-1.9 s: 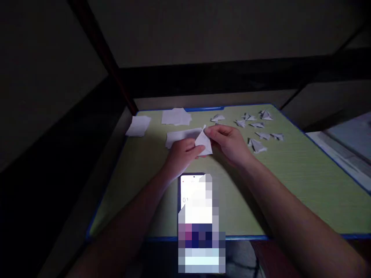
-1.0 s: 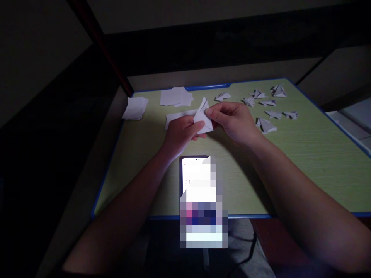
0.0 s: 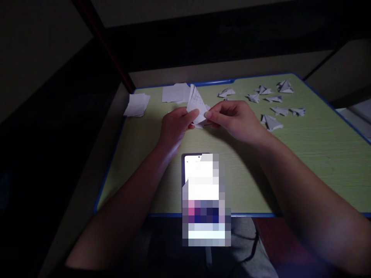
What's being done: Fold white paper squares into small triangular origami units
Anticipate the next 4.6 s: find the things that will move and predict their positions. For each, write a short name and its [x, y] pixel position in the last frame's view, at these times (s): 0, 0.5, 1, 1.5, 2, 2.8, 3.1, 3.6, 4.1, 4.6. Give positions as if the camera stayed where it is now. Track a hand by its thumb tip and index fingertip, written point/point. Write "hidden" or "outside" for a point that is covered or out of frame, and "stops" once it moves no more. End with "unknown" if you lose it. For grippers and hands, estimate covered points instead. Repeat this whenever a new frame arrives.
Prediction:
white folded origami paper: [197, 106] [197, 106] [196, 106] [195, 105] [197, 106] [197, 108] [199, 107] [198, 107] [201, 108] [205, 113]
left hand: [199, 110]/[196, 118] [197, 109]/[199, 113] [196, 109]/[197, 114] [196, 109]/[197, 114] [197, 108]/[197, 117] [196, 110]/[198, 117] [201, 114]/[202, 118] [201, 111]/[200, 121] [204, 112]/[201, 124] [207, 115]/[206, 126]
right hand: [202, 115]/[209, 121] [205, 111]/[211, 120] [207, 113]/[211, 118] [204, 112]/[210, 118] [204, 111]/[212, 117] [213, 105]/[211, 114] [208, 107]/[210, 115] [207, 110]/[211, 115] [208, 111]/[212, 114] [209, 109]/[214, 113]

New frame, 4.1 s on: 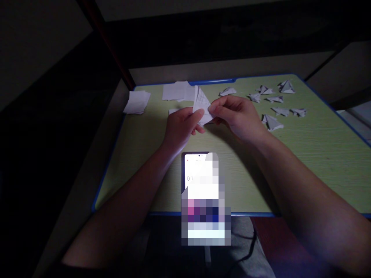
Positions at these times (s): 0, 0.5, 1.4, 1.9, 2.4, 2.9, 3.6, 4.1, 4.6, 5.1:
white folded origami paper: [202, 107] [206, 111] [211, 115] [214, 119] [217, 121] [213, 120] [198, 121] [194, 118] [199, 105] [200, 103]
left hand: [205, 111]/[202, 122] [207, 113]/[207, 125] [211, 118]/[207, 132] [214, 121]/[207, 136] [216, 124]/[208, 139] [211, 123]/[205, 138] [197, 105]/[195, 117] [192, 103]/[193, 110] [200, 112]/[200, 119] [201, 109]/[199, 118]
right hand: [209, 109]/[213, 113] [210, 107]/[215, 112] [211, 106]/[216, 108] [215, 106]/[221, 107] [216, 104]/[223, 105] [216, 97]/[215, 104] [201, 114]/[206, 120] [200, 119]/[206, 125] [205, 108]/[210, 116] [205, 110]/[212, 119]

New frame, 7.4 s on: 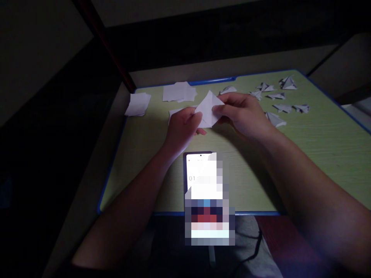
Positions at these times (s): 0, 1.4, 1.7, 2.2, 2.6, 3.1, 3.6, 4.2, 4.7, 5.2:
white folded origami paper: [209, 110] [210, 115] [210, 116] [206, 114] [210, 114] [211, 112] [211, 113] [216, 111] [218, 110] [217, 107]
left hand: [202, 115]/[205, 122] [207, 108]/[205, 121] [204, 106]/[209, 114] [202, 108]/[206, 112] [208, 114]/[209, 115] [206, 115]/[207, 122] [205, 114]/[207, 116] [208, 115]/[206, 122] [204, 117]/[206, 120] [209, 118]/[203, 120]
right hand: [213, 110]/[214, 107] [217, 111]/[218, 104] [215, 112]/[216, 107] [216, 99]/[213, 104] [212, 99]/[215, 108] [213, 103]/[215, 98] [213, 108]/[216, 95] [210, 107]/[215, 109] [213, 103]/[217, 109] [213, 102]/[216, 108]

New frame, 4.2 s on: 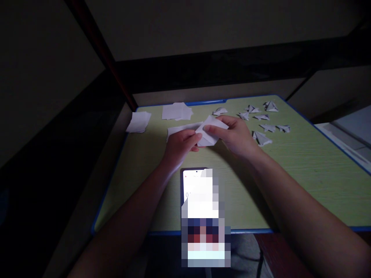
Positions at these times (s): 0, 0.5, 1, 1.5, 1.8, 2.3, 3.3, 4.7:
white folded origami paper: [210, 131] [211, 130] [211, 128] [210, 130] [209, 130] [209, 131] [201, 135] [201, 136]
left hand: [203, 135]/[202, 140] [200, 136]/[202, 138] [204, 137]/[199, 138] [198, 133]/[199, 138] [199, 135]/[202, 137] [197, 136]/[199, 139] [191, 133]/[194, 137] [196, 127]/[197, 136]
right hand: [205, 128]/[209, 130] [207, 125]/[211, 130] [207, 124]/[210, 129] [206, 126]/[207, 128] [207, 127]/[208, 129] [207, 127]/[207, 127] [202, 134]/[203, 127] [201, 136]/[201, 129]

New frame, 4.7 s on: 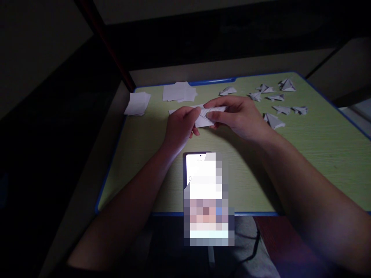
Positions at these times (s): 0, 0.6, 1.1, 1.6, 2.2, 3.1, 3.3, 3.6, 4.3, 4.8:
white folded origami paper: [206, 117] [207, 115] [210, 115] [211, 115] [214, 114] [212, 112] [211, 113] [210, 114] [217, 131] [216, 134]
left hand: [200, 107]/[201, 117] [201, 109]/[201, 116] [203, 112]/[202, 118] [201, 110]/[203, 120] [206, 114]/[207, 120] [202, 112]/[205, 118] [201, 112]/[203, 118] [201, 112]/[203, 118] [208, 125]/[206, 132] [209, 121]/[208, 128]
right hand: [206, 116]/[207, 109] [210, 102]/[211, 110] [211, 100]/[211, 110] [211, 100]/[213, 111] [213, 99]/[214, 109] [213, 98]/[213, 108] [211, 100]/[213, 109] [206, 108]/[208, 112] [212, 121]/[215, 123] [212, 126]/[212, 127]

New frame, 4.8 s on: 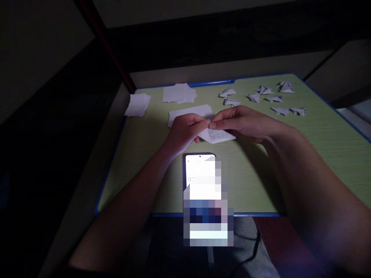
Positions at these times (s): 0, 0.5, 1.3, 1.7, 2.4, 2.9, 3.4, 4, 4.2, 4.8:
white folded origami paper: [216, 135] [214, 136] [217, 139] [217, 137] [221, 131] [218, 127] [218, 128] [211, 122] [210, 122] [204, 117]
left hand: [208, 123]/[207, 129] [208, 121]/[206, 128] [206, 125]/[203, 133] [209, 123]/[206, 132] [208, 125]/[207, 133] [214, 126]/[210, 131] [216, 126]/[210, 133] [211, 122]/[208, 129] [209, 121]/[207, 129] [204, 118]/[203, 125]
right hand: [211, 127]/[211, 128] [208, 128]/[213, 131] [208, 130]/[215, 132] [209, 126]/[215, 129] [212, 120]/[218, 124] [213, 116]/[217, 119] [212, 113]/[218, 116] [206, 112]/[219, 120] [205, 112]/[219, 120] [204, 112]/[218, 124]

